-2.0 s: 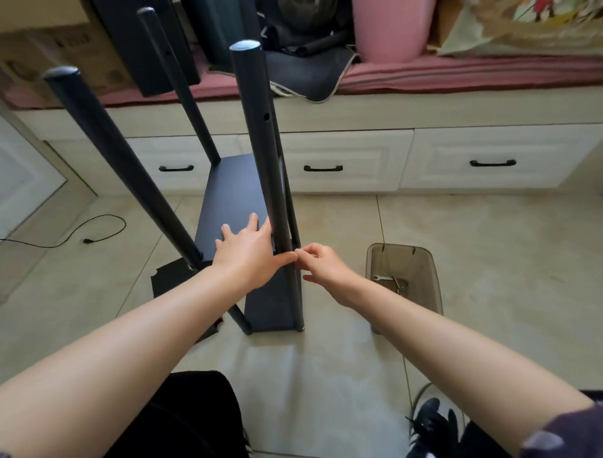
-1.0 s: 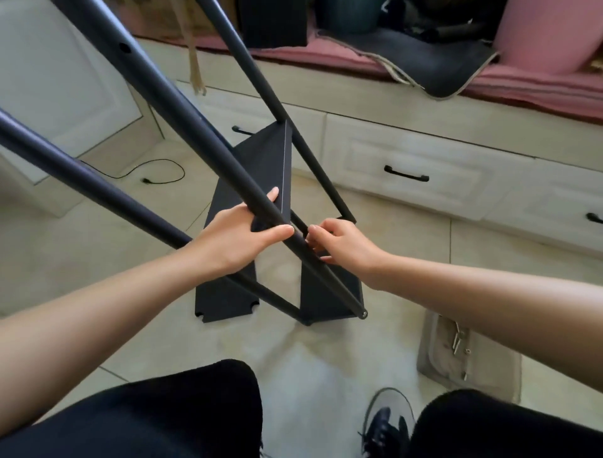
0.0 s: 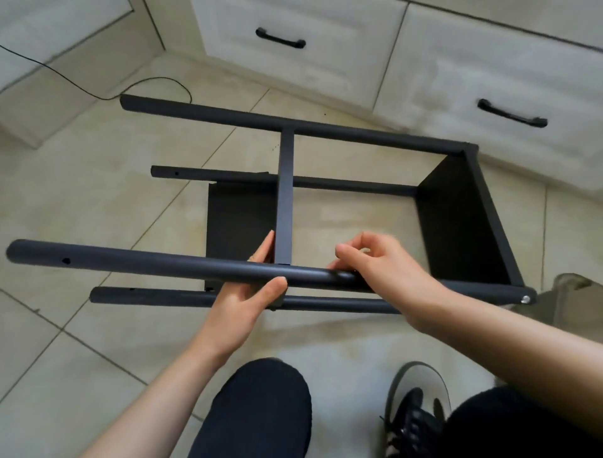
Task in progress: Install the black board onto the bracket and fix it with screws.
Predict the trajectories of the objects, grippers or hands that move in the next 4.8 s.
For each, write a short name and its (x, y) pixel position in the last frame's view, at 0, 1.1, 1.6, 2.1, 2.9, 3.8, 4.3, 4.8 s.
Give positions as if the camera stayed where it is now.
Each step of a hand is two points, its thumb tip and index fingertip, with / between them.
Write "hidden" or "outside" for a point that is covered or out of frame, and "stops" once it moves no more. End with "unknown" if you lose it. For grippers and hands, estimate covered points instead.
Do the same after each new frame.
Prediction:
left hand: (286, 278)/(271, 228) (276, 290)/(253, 238) (279, 288)/(291, 241) stops
right hand: (337, 240)/(337, 252) (325, 247)/(327, 257) (310, 269)/(310, 270) (279, 268)/(278, 267) (276, 278)/(286, 282) (276, 280)/(282, 283) (278, 280)/(280, 283) (278, 279)/(285, 282)

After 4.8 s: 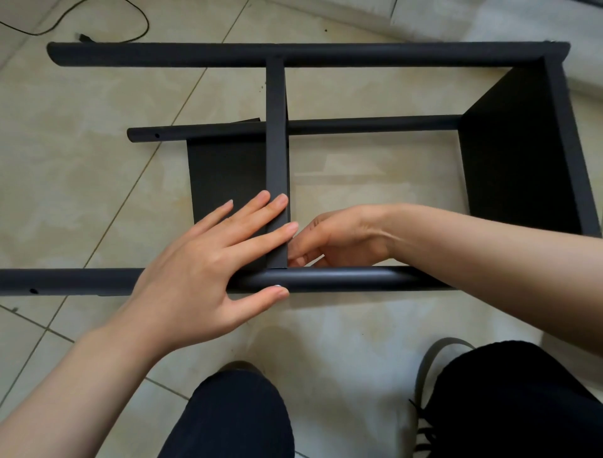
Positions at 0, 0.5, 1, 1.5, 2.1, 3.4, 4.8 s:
right hand: (284, 265)/(295, 271) (285, 263)/(289, 270) (284, 263)/(291, 268) (284, 265)/(289, 270) (284, 264)/(287, 267) (284, 264)/(281, 267) (286, 264)/(292, 267)

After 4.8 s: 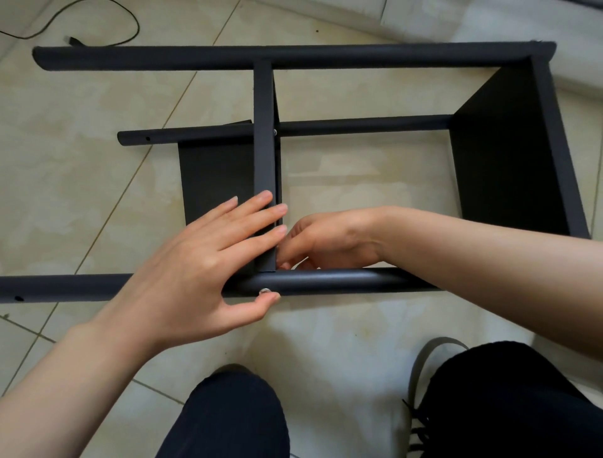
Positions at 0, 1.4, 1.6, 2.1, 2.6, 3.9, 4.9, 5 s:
black shelf rack with four poles: (283, 173) (286, 180) (284, 181) (280, 163) (307, 104) outside outside outside
left hand: (278, 288)/(282, 226) (203, 275)/(201, 267) (204, 270)/(198, 261) (153, 244)/(137, 208) unknown
right hand: (276, 267)/(281, 270) (318, 280)/(309, 263) (323, 276)/(312, 261) (354, 284)/(339, 258) unknown

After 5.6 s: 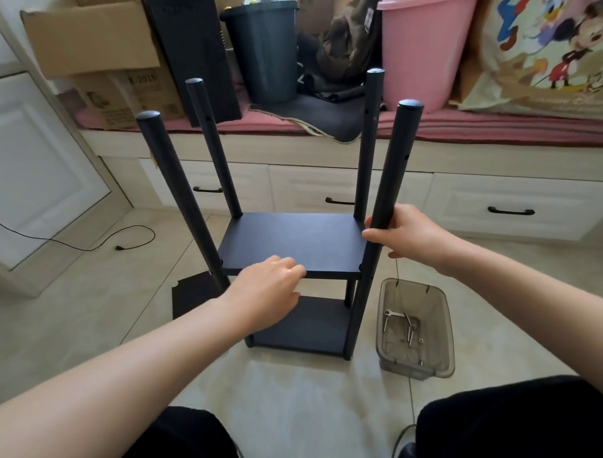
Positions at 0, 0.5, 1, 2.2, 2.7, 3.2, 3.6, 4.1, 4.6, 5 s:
long silver screw: (385, 323) (385, 323) (385, 323) (385, 323) (385, 323) (385, 323) (385, 323) (396, 329) (404, 290) (401, 294)
left hand: (297, 284)/(299, 271) (315, 271)/(353, 231) (313, 268)/(354, 234) (369, 282)/(350, 250) (367, 281)/(349, 250) (364, 278)/(348, 249) (365, 277)/(348, 249) (366, 277)/(350, 247) (371, 280)/(353, 245) (358, 279)/(355, 261)
right hand: (363, 230)/(365, 228) (360, 233)/(364, 232) (360, 235)/(368, 238) (415, 284)/(411, 284) (397, 327)/(398, 326) (392, 326)/(388, 321) (390, 325)/(388, 322) (394, 321)/(394, 323) (407, 293)/(404, 291) (404, 308)/(408, 300)

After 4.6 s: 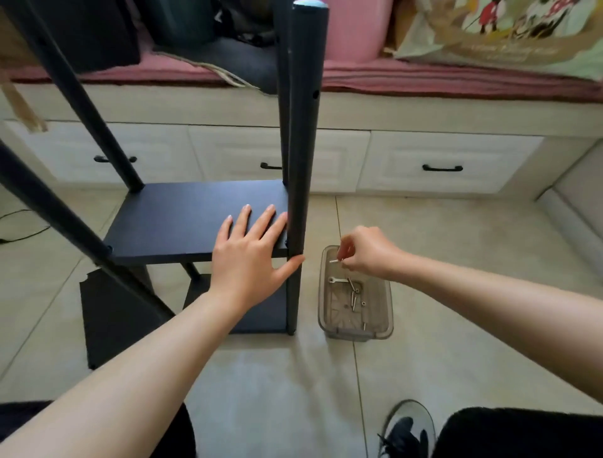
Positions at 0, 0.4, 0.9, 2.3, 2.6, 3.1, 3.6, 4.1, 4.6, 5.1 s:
long silver screw: (336, 262) (319, 276) (294, 275) (290, 267) (286, 264) (283, 265) (282, 267) (287, 262) (286, 261) (280, 262)
left hand: (301, 253)/(281, 214) (285, 255)/(281, 233) (274, 249)/(270, 258) (286, 244)/(286, 249) stops
right hand: (344, 261)/(340, 260) (335, 282)/(340, 273) (310, 280)/(315, 271) (306, 270)/(313, 262) (300, 264)/(307, 257) (300, 264)/(304, 257) (300, 265)/(301, 260) (300, 263)/(306, 256) stops

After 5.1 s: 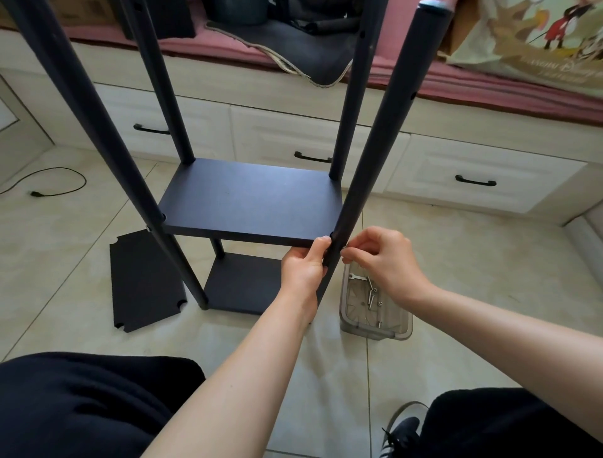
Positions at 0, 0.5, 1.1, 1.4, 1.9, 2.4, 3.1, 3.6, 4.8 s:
long silver screw: (370, 300) (370, 300) (370, 300) (370, 300) (370, 300) (370, 300) hidden hidden (349, 311)
left hand: (327, 235)/(330, 240) (328, 236)/(331, 240) (326, 234)/(328, 240) (317, 249)/(316, 275) (346, 242)/(325, 199) (341, 243)/(322, 211) (338, 239)/(319, 215) stops
right hand: (340, 251)/(348, 249) (341, 253)/(349, 248) (337, 253)/(344, 226) (345, 249)/(338, 228) (330, 222)/(329, 229) (366, 238)/(357, 242) (365, 287)/(372, 293) (371, 298)/(368, 293) (360, 314)/(359, 313)

